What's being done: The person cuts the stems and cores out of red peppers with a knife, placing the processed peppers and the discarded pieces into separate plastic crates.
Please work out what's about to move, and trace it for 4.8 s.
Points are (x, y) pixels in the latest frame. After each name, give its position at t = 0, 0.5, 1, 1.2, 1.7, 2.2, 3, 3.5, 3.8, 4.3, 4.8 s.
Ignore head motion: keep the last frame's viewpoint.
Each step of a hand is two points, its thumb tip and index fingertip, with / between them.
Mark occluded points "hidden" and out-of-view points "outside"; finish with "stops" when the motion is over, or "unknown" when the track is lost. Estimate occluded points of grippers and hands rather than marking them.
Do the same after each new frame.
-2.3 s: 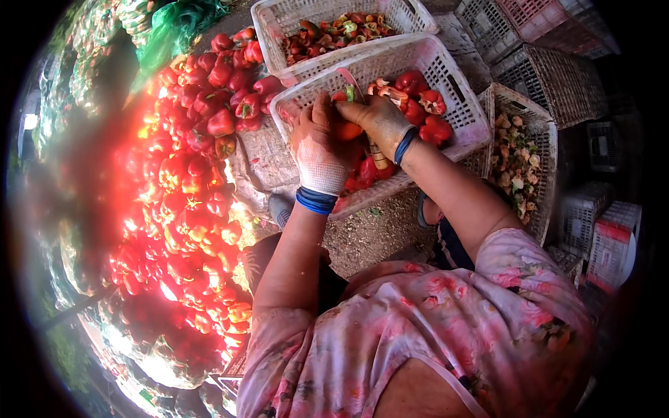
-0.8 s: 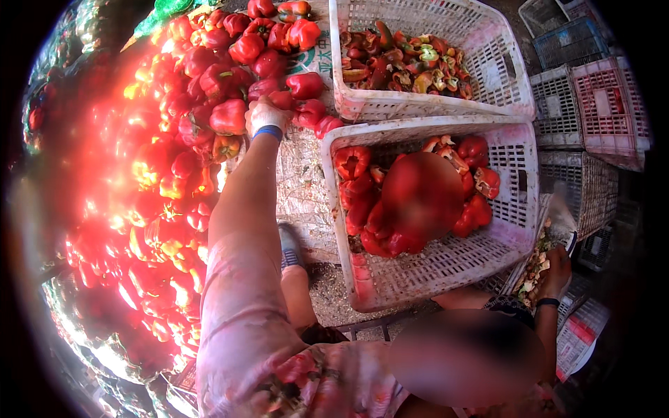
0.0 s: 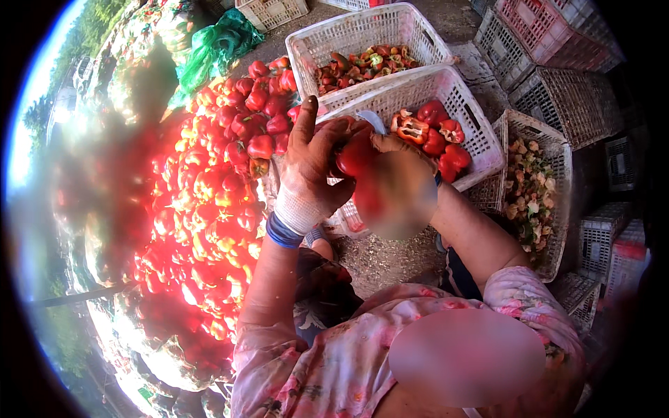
curved knife with wooden handle: (373, 125) (375, 162) (357, 146) (356, 152) (359, 179) (400, 167) (416, 155) (411, 173) (448, 113) (411, 160) (417, 131)
large red pepper with green stem: (355, 154) (335, 121) (318, 138) (320, 146) (318, 143) (362, 140) (381, 151) (369, 140) (297, 124) (390, 124) (402, 124)
left hand: (347, 168)/(346, 119) (335, 139)/(297, 108) (334, 149)/(303, 114) (328, 148)/(303, 122) (291, 139)/(292, 119) (352, 135)/(350, 118) (374, 170)/(371, 144) (351, 155)/(344, 126) (296, 128)/(300, 116) (375, 143)/(366, 118) (391, 144)/(379, 118)
right hand: (375, 139)/(356, 153) (359, 143)/(352, 151) (344, 153)/(351, 162) (340, 160)/(351, 172) (350, 195)/(364, 190) (368, 149)/(370, 141) (397, 156)/(389, 157) (402, 131)/(386, 142) (432, 94)/(429, 95) (375, 123)/(382, 132) (408, 110)/(398, 122)

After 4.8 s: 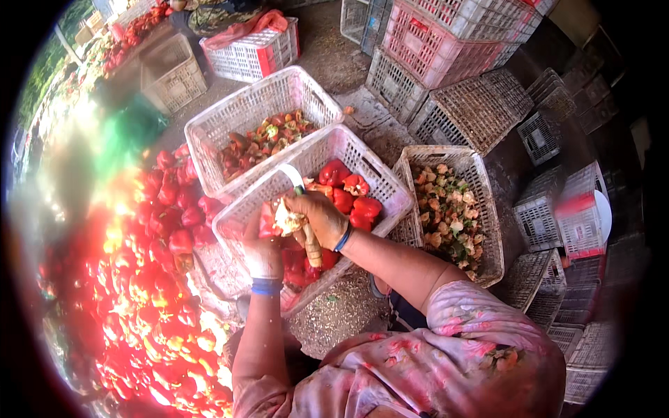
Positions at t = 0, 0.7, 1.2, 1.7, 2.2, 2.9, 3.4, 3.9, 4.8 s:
curved knife with wooden handle: (305, 214) hidden hidden (383, 165) (285, 257) (254, 241) (281, 220) (304, 207) (431, 173)
red pepper with thick stem: hidden (201, 384) (201, 384) (207, 380) (177, 340) (238, 270) (267, 246) (272, 228) (394, 178)
left hand: (286, 229)/(270, 205) (184, 258)/(183, 246) (218, 367)/(210, 369) (224, 364)/(216, 367) (196, 340)/(181, 338) (266, 267)/(239, 248) (289, 248)/(258, 223) (290, 224)/(266, 211) (203, 302)/(192, 292)
right hand: (291, 197)/(285, 210) (457, 184)/(466, 180) (429, 153)/(440, 154) (363, 161)/(373, 161) (277, 263)/(276, 250) (243, 255)/(245, 236) (267, 232)/(270, 221) (281, 206)/(283, 205) (406, 150)/(409, 155)

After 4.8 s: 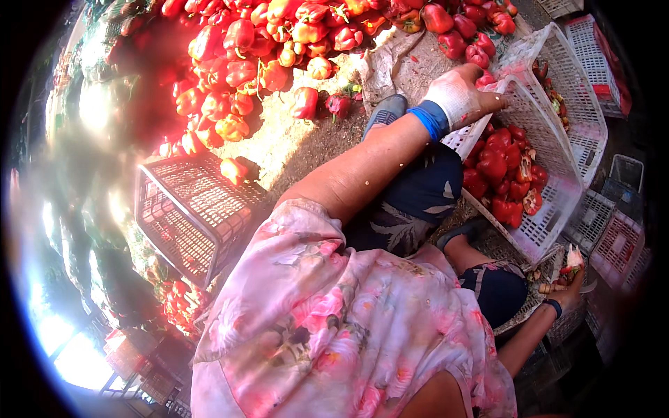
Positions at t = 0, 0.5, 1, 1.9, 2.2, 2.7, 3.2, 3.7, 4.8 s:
curved knife with wooden handle: (559, 285) (577, 202) (566, 281) (555, 275) (529, 181) (559, 149) (532, 177) (558, 196) (552, 189)
red pepper with thick stem: (572, 265) (574, 257) (577, 247) hidden hidden hidden hidden hidden hidden
plump red bell pepper: (304, 102) (304, 102) (304, 102) (317, 89) (411, 46) (599, 143) (564, 125) (568, 179) (559, 185)
left hand: (505, 106)/(480, 73) (558, 196)/(563, 154) (540, 190)/(561, 152) (324, 87)/(311, 86) (409, 58)/(403, 32) (564, 146)/(572, 90) (543, 91)/(545, 93) (555, 165)/(554, 161) (553, 151)/(554, 158)
right hand: (578, 266)/(570, 265) (578, 164)/(570, 168) (585, 258)/(578, 264) (573, 260)/(568, 259) (533, 165)/(530, 156) (555, 150)/(563, 132) (533, 174)/(540, 161) (560, 182)/(553, 166) (542, 183)/(561, 173)

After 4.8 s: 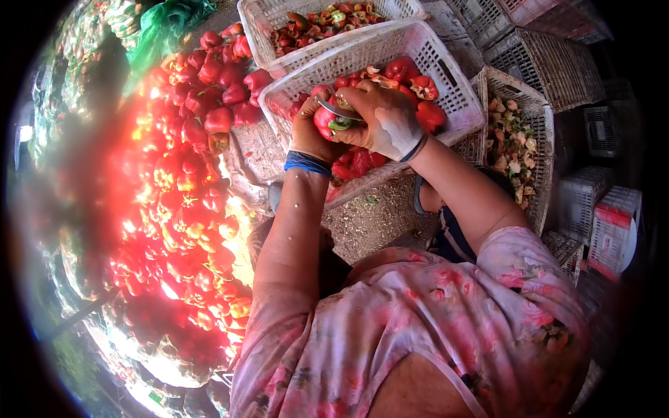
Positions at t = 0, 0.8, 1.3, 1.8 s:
curved knife with wooden handle: (353, 115) (395, 87) hidden hidden
plump red bell pepper: (334, 120) (363, 86) hidden hidden
left hand: (322, 90)/(335, 87) (347, 148)/(325, 139) (212, 229)/(215, 222) (276, 313)/(277, 324)
right hand: (334, 136)/(342, 93) (379, 52)/(378, 66) (534, 123)/(535, 136) (559, 108)/(559, 122)

